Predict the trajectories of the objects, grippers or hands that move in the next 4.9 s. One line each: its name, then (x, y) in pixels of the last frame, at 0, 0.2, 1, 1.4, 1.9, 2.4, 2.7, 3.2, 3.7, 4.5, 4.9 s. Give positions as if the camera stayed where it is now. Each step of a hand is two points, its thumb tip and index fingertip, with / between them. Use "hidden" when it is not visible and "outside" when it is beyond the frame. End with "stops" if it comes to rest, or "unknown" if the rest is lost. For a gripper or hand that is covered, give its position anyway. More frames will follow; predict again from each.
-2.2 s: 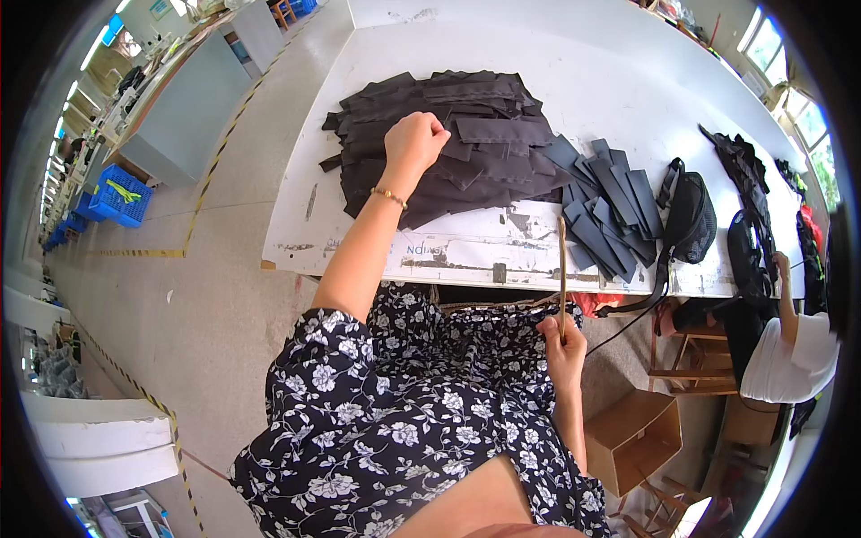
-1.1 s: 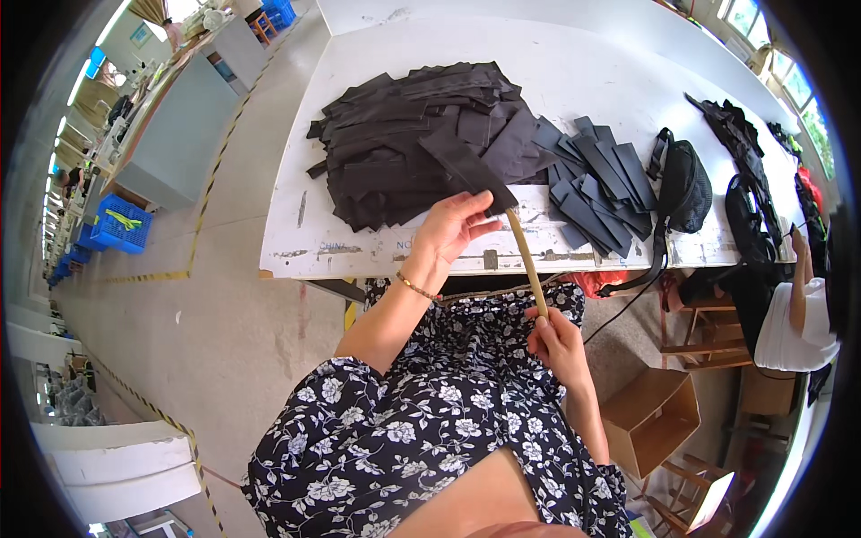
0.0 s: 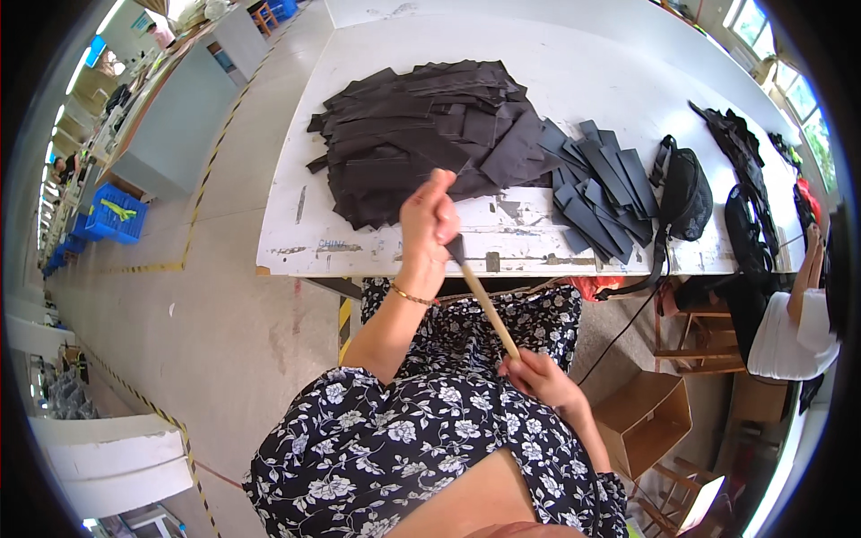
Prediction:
wooden stick with hooked tip: (487, 307) (511, 321) (618, 205) (734, 230) (629, 190) (578, 193) (606, 206) (571, 252) (467, 105) (551, 268) (534, 275)
black fabric tube: (452, 239) (463, 235) (551, 250) (629, 237) (533, 255) (512, 265) (527, 261) hidden hidden hidden hidden
black fabric tube: hidden hidden hidden hidden hidden hidden hidden (426, 144) (455, 145) (472, 185) (486, 193)
left hand: (439, 173)/(453, 181) (431, 152)/(449, 157) (547, 262)/(549, 268) (529, 339)/(523, 351) (535, 247)/(533, 241) (514, 216)/(523, 230) (528, 272)/(530, 278) (472, 283)/(463, 259) (463, 227)/(471, 235) (475, 172)/(481, 178) (495, 190)/(499, 195)
right hand: (511, 364)/(502, 374) (543, 371)/(547, 380) (582, 222)/(578, 223) (706, 200)/(692, 193) (561, 238)/(564, 230) (530, 258)/(526, 265) (546, 254)/(548, 252) (545, 297)/(543, 292) (477, 169)/(486, 160) (559, 332)/(548, 323) (548, 325)/(538, 316)

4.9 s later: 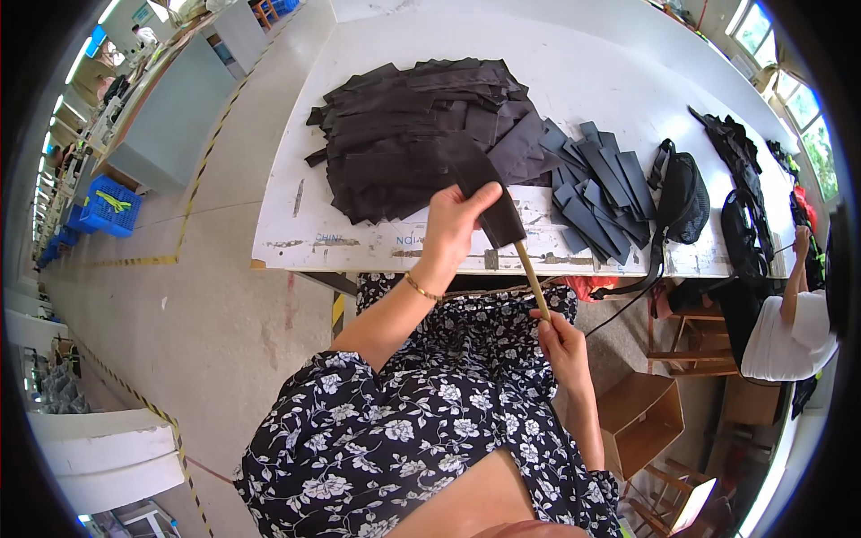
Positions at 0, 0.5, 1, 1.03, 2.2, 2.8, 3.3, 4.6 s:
wooden stick with hooked tip: (530, 273) (485, 229) (482, 292) (480, 305) (464, 185) (557, 163) (597, 156) (601, 180)
black fabric tube: (483, 191) (474, 229) (463, 243) (453, 238) (488, 215) (534, 247) (564, 269) (483, 265)
left hand: (494, 187)/(497, 192) (482, 202)/(492, 202) (443, 166)/(453, 177) (427, 156)/(440, 166) (485, 225)/(479, 194) (518, 270)/(511, 273) (580, 257)/(587, 218) (479, 239)/(485, 260)
right hand: (544, 323)/(534, 315) (504, 288)/(501, 278) (505, 354)/(500, 360) (507, 366)/(502, 370) (504, 241)/(509, 243) (599, 243)/(615, 239) (626, 258)/(622, 267) (536, 245)/(546, 244)

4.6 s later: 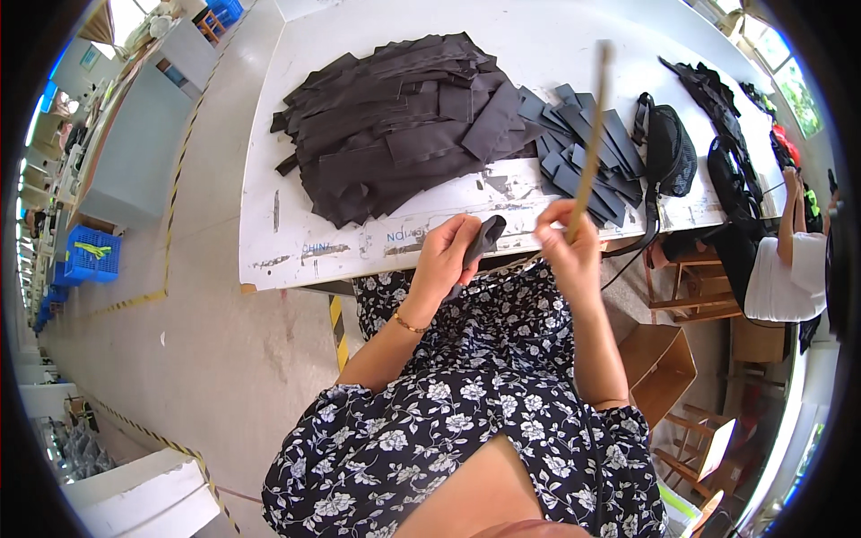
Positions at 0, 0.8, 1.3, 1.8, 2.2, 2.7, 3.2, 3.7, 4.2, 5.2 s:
wooden stick with hooked tip: (592, 145) (521, 218) (499, 236) (421, 117) (502, 90) (603, 147) (547, 234) (519, 230) (495, 194) (513, 289)
black fabric tube: (478, 246) (492, 267) hidden hidden hidden hidden hidden hidden hidden hidden
black fabric tube: (491, 121) (491, 121) (491, 121) (491, 121) (494, 118) (517, 155) (433, 135) (433, 137) (485, 198) (506, 240)
left hand: (472, 223)/(481, 243) (471, 276)/(467, 266) (441, 273)/(441, 277) (467, 196)/(479, 203) (479, 191)/(503, 212) (464, 171)/(521, 186) (422, 126)/(431, 130) (428, 133)/(428, 145) (493, 219)/(495, 212) (374, 119)/(409, 125)
right hand: (534, 222)/(543, 219) (534, 267)/(537, 262) (529, 267)/(531, 254) (477, 157)/(492, 140) (499, 157)/(513, 145) (534, 184)/(530, 181) (574, 287)/(569, 278) (547, 288)/(546, 277) (529, 254)/(530, 242) (554, 329)/(549, 340)

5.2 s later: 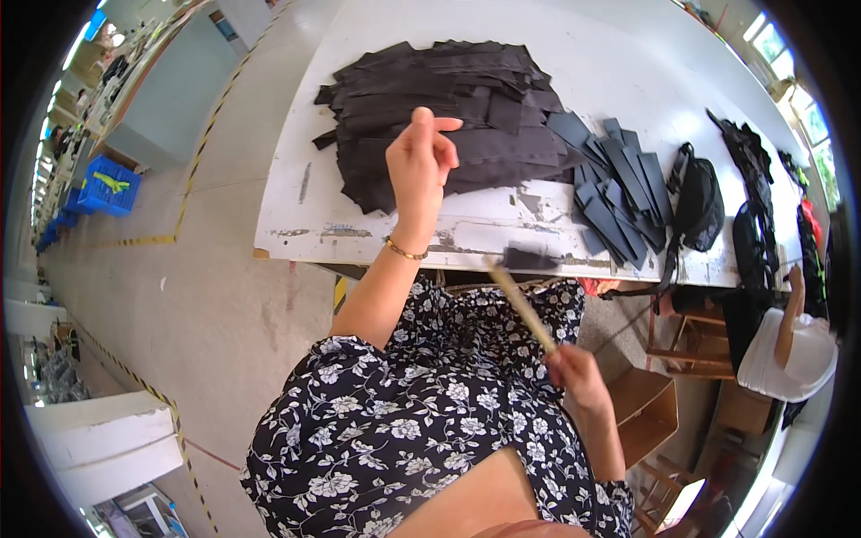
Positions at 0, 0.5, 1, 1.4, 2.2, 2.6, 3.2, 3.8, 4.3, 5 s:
wooden stick with hooked tip: (522, 308) (619, 235) (568, 176) (674, 153) (589, 155) (587, 166) (659, 158) (644, 165) (646, 278) (562, 229)
black fabric tube: (527, 260) (547, 208) (539, 237) (582, 229) (542, 265) (534, 245) (558, 228) (567, 243) (528, 296) hidden
left hand: (424, 112)/(456, 126) (540, 204)/(565, 203) (552, 247)/(564, 218) (565, 259)/(560, 279) (547, 213)/(544, 209) (531, 191)/(543, 198) (556, 240)/(552, 238) (560, 259)/(559, 255) (467, 302)/(464, 316) (500, 177)/(485, 176)
right hand: (553, 355)/(546, 365) (587, 292)/(588, 296) (561, 242)/(562, 230) (620, 206)/(618, 209) (550, 229)/(557, 229) (544, 234)/(553, 232) (613, 209)/(607, 204) (600, 219)/(595, 214) (591, 284)/(586, 283) (563, 302)/(557, 285)

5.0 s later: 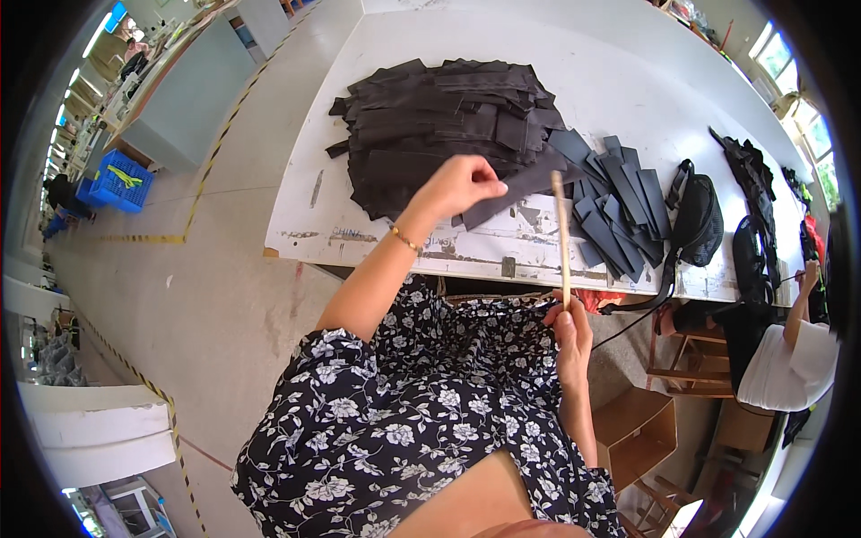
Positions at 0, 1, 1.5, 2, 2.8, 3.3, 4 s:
wooden stick with hooked tip: (562, 242) (564, 227) (633, 200) (554, 236) (543, 231) (504, 206) (517, 310)
black fabric tube: hidden (499, 177) (527, 211) (467, 148) (521, 206) (491, 220) (473, 221)
black fabric tube: (514, 191) (533, 256) stops
left hand: (504, 191)/(491, 189) (496, 168)/(476, 155) (483, 196)/(530, 240) (468, 142)/(469, 148) (531, 225)/(533, 222) (492, 204)/(510, 202) (433, 137)/(451, 149)
right hand: (561, 312)/(557, 296) (549, 298)/(557, 283) (564, 241)/(560, 242) (566, 307)/(563, 291) (557, 294)/(555, 274) (517, 281)/(518, 263) (546, 367)/(537, 381)

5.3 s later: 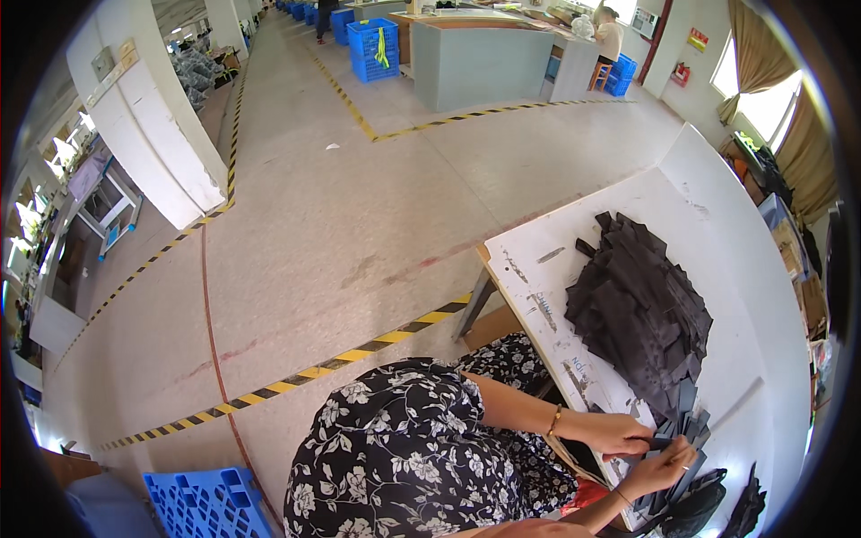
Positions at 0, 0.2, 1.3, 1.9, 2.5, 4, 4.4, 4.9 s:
wooden stick with hooked tip: (722, 418) (757, 453) (714, 422) (732, 458) (709, 449) (620, 429) (608, 394) (545, 451)
black fabric tube: (659, 441) (649, 461) (623, 423) (649, 436) (719, 370) stops
black fabric tube: (626, 434) (626, 434) (626, 434) (626, 434) (618, 437) (625, 445) (615, 401) (609, 383)
left hand: (644, 448)/(633, 452) (624, 463)/(613, 466) (669, 400)/(659, 410) (604, 437)/(589, 446) (608, 461)/(631, 447) (638, 469)/(671, 448) (627, 388)/(626, 402) (633, 305)/(639, 329)
right hand: (685, 442)/(680, 444) (713, 450)/(713, 447) (652, 427)/(652, 428) (701, 438)/(694, 437) (673, 477)/(672, 468) (604, 478)/(602, 467) (577, 446)/(584, 433) (531, 492)/(517, 495)

